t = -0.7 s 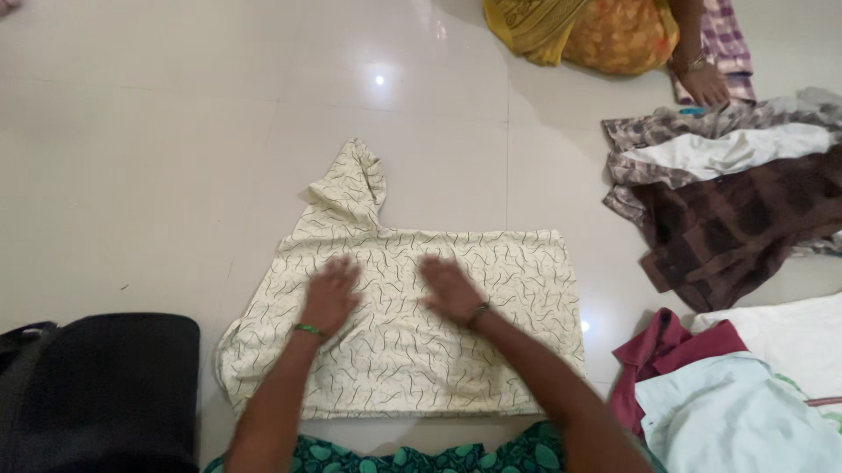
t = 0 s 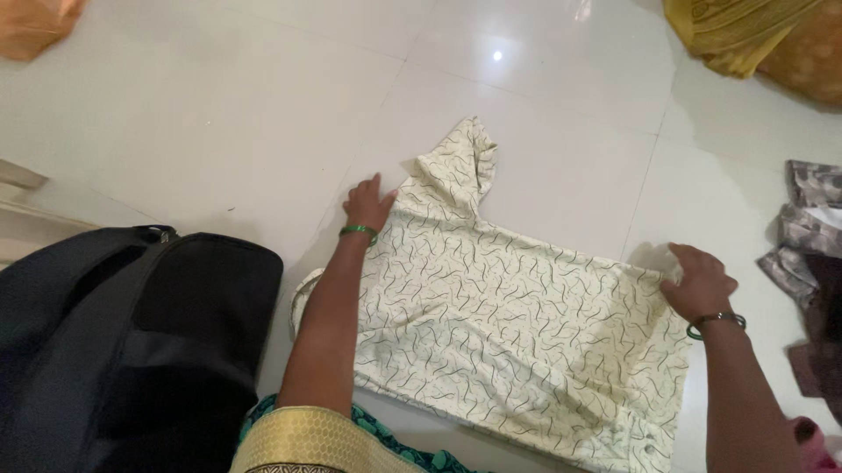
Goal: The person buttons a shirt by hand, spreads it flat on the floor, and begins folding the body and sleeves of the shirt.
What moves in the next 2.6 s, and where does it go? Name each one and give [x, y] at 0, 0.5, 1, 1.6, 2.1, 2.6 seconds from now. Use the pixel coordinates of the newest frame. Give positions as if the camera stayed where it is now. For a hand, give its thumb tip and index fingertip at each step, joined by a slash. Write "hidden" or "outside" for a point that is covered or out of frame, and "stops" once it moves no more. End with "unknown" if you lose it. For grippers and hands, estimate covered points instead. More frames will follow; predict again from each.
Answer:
cream patterned shirt: [500, 322] [492, 321] [477, 365] [482, 373] [466, 357] [472, 377]
left hand: [394, 195]/[375, 175] [419, 193]/[416, 177] [362, 285]/[367, 269] [338, 286]/[333, 279] [348, 260]/[341, 240] [343, 271]/[339, 257]
right hand: [666, 280]/[676, 246] [649, 279]/[645, 273] [661, 387]/[649, 381] [609, 396]/[607, 377] [508, 300]/[485, 294] [678, 385]/[669, 376]

